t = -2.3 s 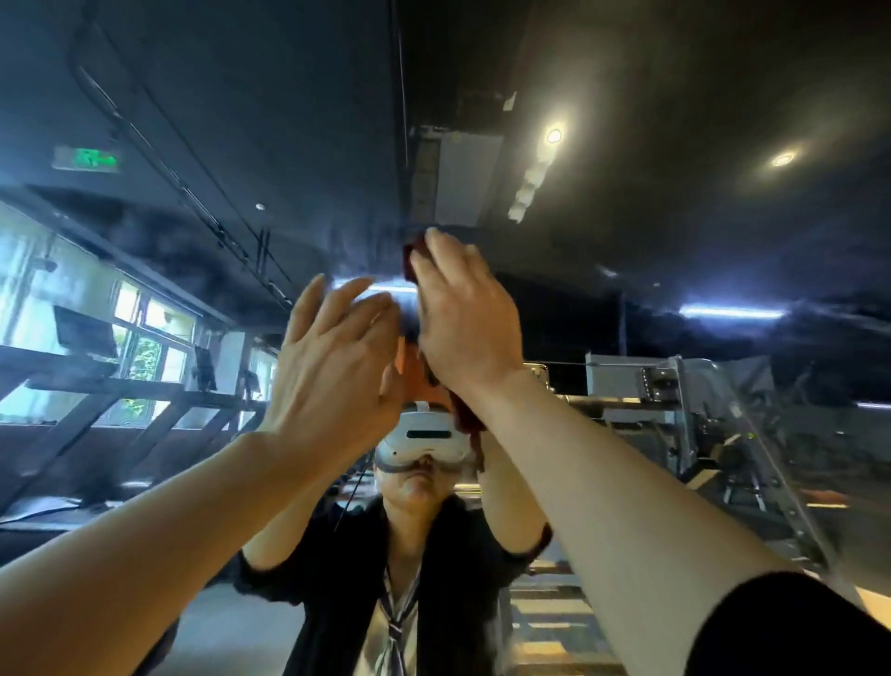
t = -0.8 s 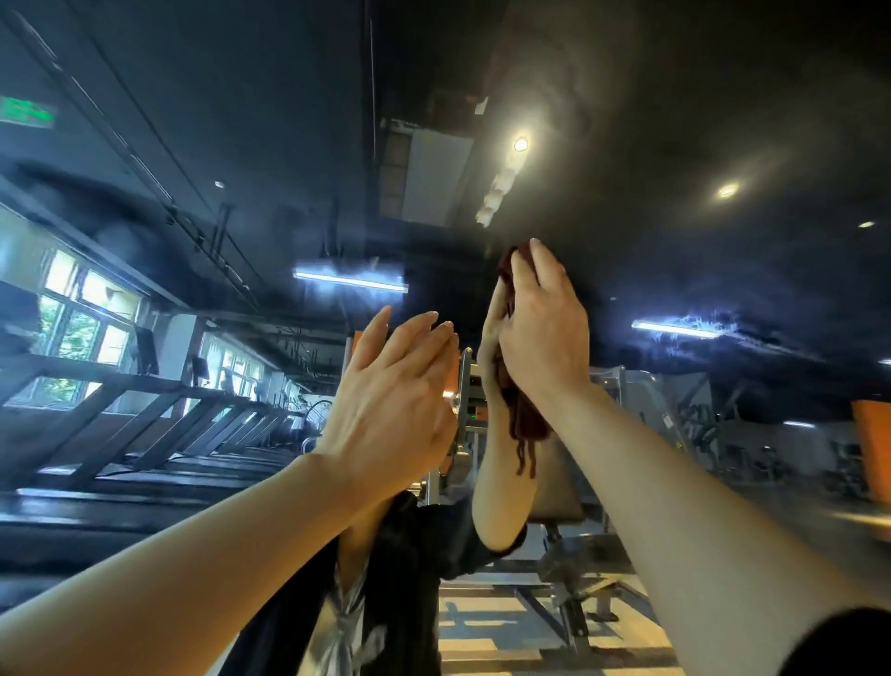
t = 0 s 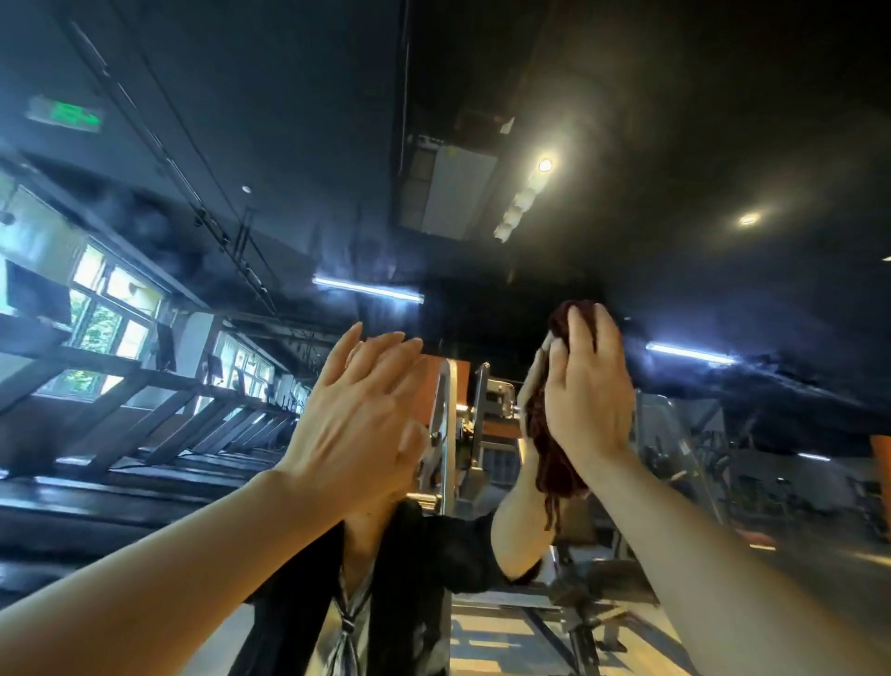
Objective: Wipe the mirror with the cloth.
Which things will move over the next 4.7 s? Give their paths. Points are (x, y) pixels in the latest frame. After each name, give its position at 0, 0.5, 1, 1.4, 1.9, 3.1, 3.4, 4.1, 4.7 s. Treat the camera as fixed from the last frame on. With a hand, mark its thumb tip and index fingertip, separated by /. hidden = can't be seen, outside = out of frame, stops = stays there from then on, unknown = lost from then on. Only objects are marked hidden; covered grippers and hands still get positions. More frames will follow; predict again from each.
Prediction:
dark red cloth: (548, 397) (300, 306) (313, 284) (550, 355) (526, 500) outside outside (406, 667) (428, 447)
left hand: (415, 424)/(416, 369) (250, 349)/(251, 308) (278, 349)/(286, 313) (476, 425)/(481, 370) (484, 551)/(492, 475) outside outside outside (327, 511)/(346, 446)
right hand: (559, 339)/(570, 312) (299, 297)/(291, 249) (314, 271)/(313, 222) (559, 313)/(577, 275) (509, 504)/(522, 441) outside outside/(408, 650) outside/(405, 633) (419, 408)/(428, 375)

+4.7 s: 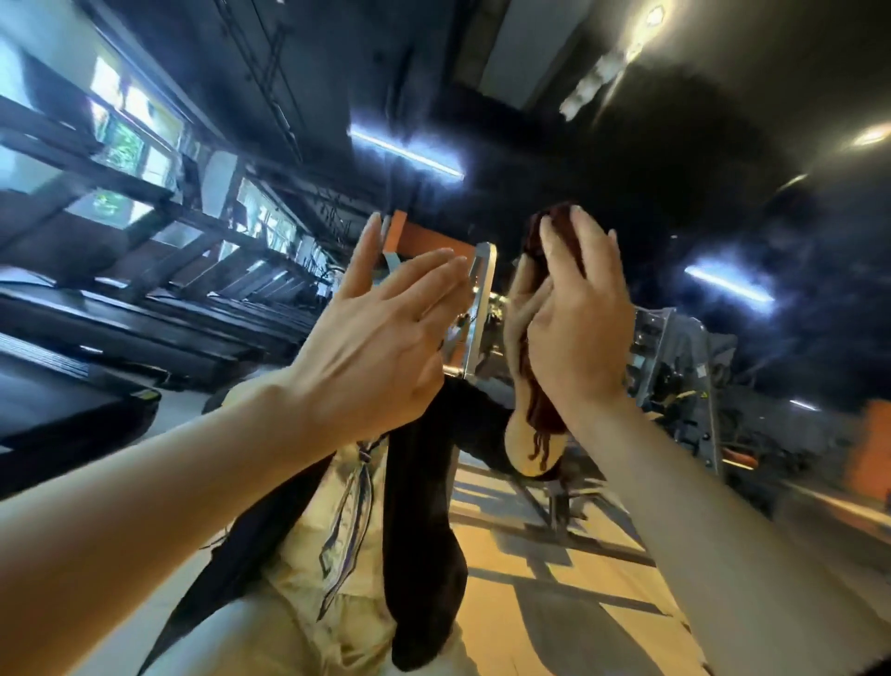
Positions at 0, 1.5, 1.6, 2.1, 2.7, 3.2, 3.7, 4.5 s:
dark red cloth: (543, 300) (553, 286) (476, 368) (483, 488) (451, 654) (547, 437) (534, 294) (818, 316)
left hand: (447, 338)/(463, 281) (460, 383)/(471, 309) (448, 436)/(462, 357) outside/(352, 600) outside (491, 442)/(509, 379) (451, 339)/(481, 286) (655, 341)/(683, 278)
right hand: (551, 253)/(554, 223) (559, 264)/(575, 222) (473, 384)/(477, 336) (483, 485)/(487, 446) outside/(414, 657) (531, 446)/(546, 395) (525, 292)/(533, 243) (872, 284)/(869, 244)

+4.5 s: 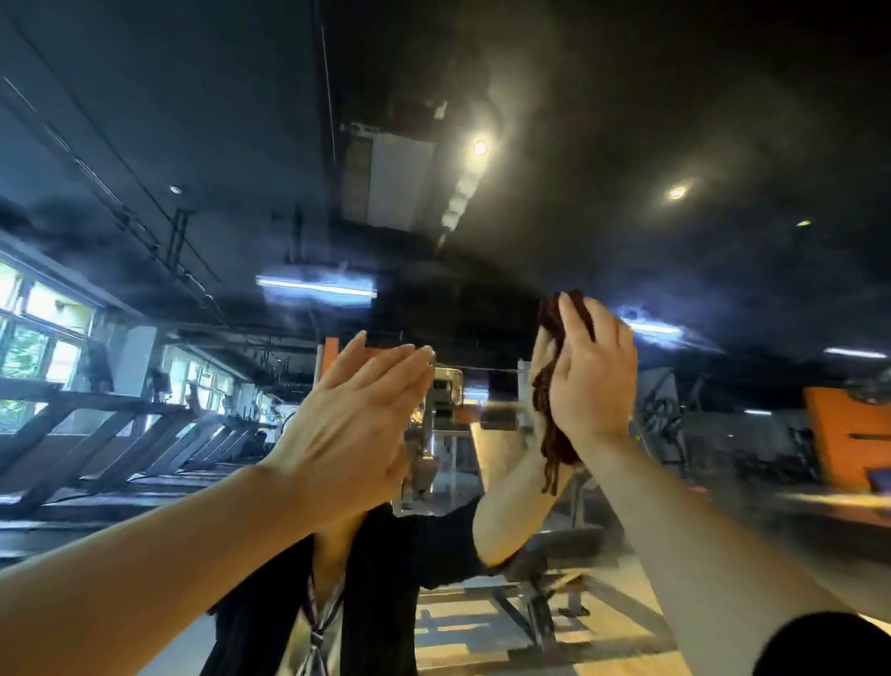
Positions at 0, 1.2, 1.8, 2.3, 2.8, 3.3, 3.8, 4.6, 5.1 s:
dark red cloth: (554, 374) (493, 312) (484, 273) (678, 348) (669, 381) (663, 410) (690, 420) (670, 375) (660, 405)
left hand: (394, 445)/(416, 373) (364, 380)/(352, 327) (435, 369)/(430, 328) (589, 427)/(575, 385) (588, 442)/(575, 387) (599, 443)/(576, 391) (603, 449)/(578, 390) (566, 433)/(552, 378) (543, 438)/(523, 378)
right hand: (570, 337)/(569, 302) (480, 285)/(496, 254) (477, 244)/(480, 212) (684, 306)/(687, 281) (670, 348)/(654, 320) (672, 365)/(661, 340) (691, 375)/(684, 343) (667, 330)/(673, 305) (655, 376)/(666, 341)

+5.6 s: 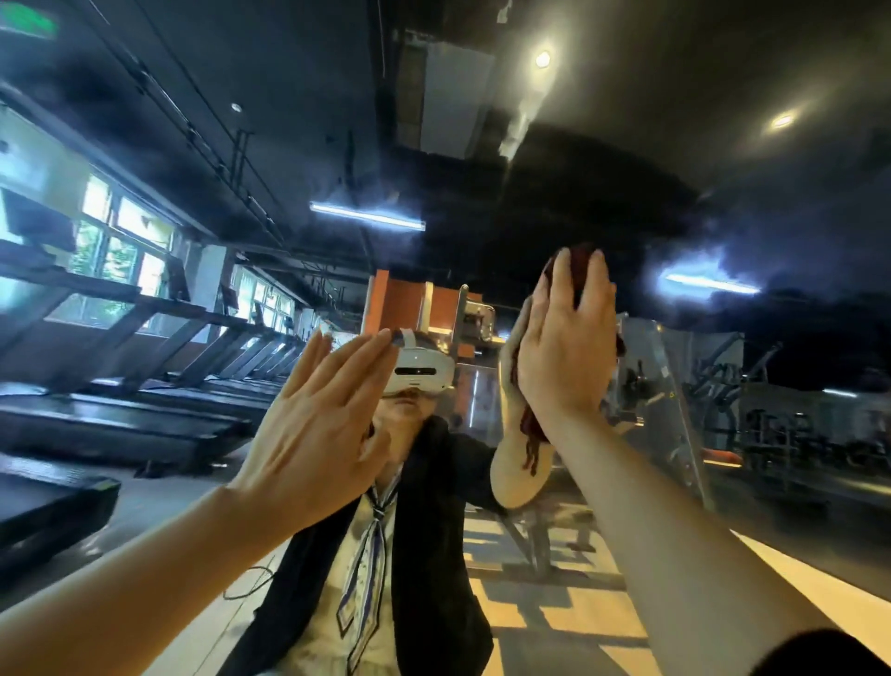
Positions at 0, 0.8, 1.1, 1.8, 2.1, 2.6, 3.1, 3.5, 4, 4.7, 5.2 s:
dark red cloth: (557, 334) (340, 639) (297, 564) (460, 311) (263, 229) (523, 238) (783, 321) (724, 291) (654, 319) (570, 247) (581, 375)
left hand: (396, 417)/(395, 345) outside/(241, 583) outside/(193, 638) (239, 375)/(261, 323) (213, 288)/(217, 238) (478, 307)/(480, 265) (657, 337)/(644, 284) (649, 337)/(635, 289) (618, 369)/(617, 312) (499, 363)/(472, 315) (543, 461)/(535, 404)
right hand: (546, 290)/(564, 257) outside/(262, 652) (297, 588)/(282, 537) (445, 269)/(489, 238) (233, 220)/(238, 178) (517, 207)/(525, 167) (807, 281)/(825, 261) (723, 261)/(718, 231) (642, 336)/(642, 284) (553, 252)/(564, 208) (575, 400)/(567, 351)

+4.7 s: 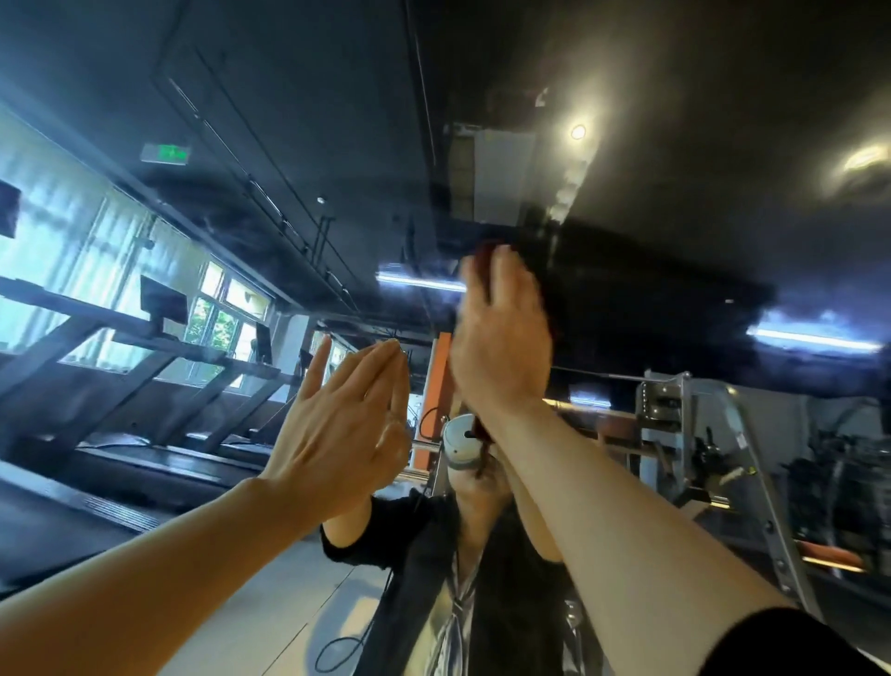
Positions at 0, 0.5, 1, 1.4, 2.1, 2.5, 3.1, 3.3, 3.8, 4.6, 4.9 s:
dark red cloth: (484, 300) (490, 431) (461, 518) outside outside outside outside outside outside (608, 615) (626, 630)
left hand: (400, 416)/(391, 369) (448, 526)/(447, 461) outside outside outside outside outside outside outside outside/(504, 663) (507, 668)/(504, 600)
right hand: (465, 306)/(476, 263) (482, 458)/(475, 404) (448, 552)/(437, 496) outside outside outside outside outside outside (606, 593)/(601, 536) (631, 622)/(600, 573)

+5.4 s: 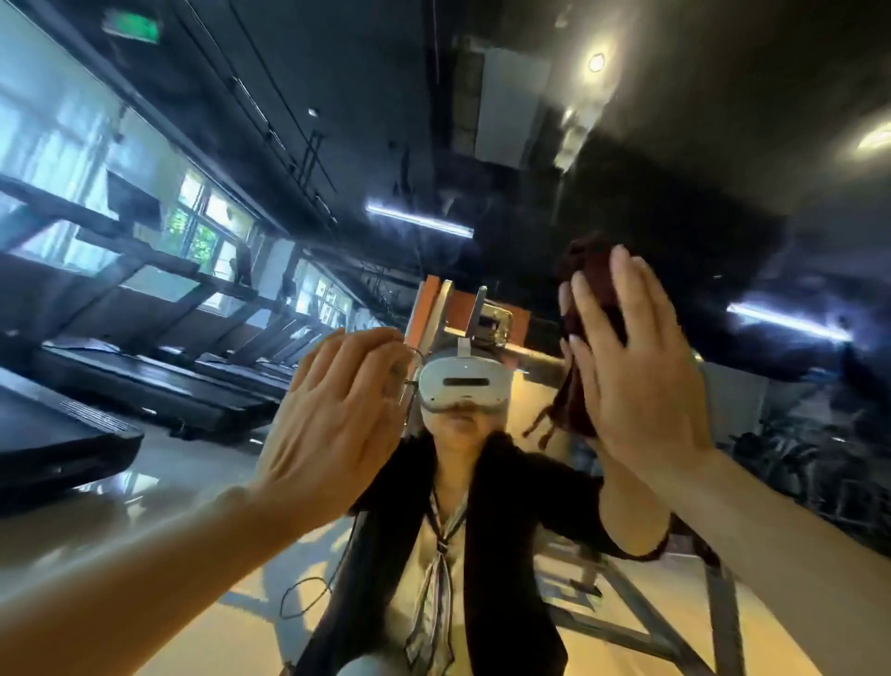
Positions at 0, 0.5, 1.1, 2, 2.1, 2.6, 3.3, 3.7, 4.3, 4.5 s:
dark red cloth: (588, 328) (497, 196) (566, 159) outside (858, 332) (802, 330) (849, 425) (798, 505) (769, 358) (626, 380)
left hand: (393, 391)/(400, 348) (286, 282)/(284, 248) (468, 288)/(463, 251) (791, 441)/(776, 380) (818, 444)/(784, 385) (696, 449)/(709, 389) (688, 479)/(689, 416) (640, 492)/(660, 424) (580, 488)/(591, 417) (548, 480)/(562, 398)
right hand: (577, 331)/(587, 276) (472, 227)/(493, 179) (553, 162)/(574, 104) outside (825, 344)/(840, 291) (749, 344)/(768, 292) (818, 425)/(852, 371) (781, 520)/(782, 451) (756, 370)/(770, 316) (614, 416)/(618, 356)

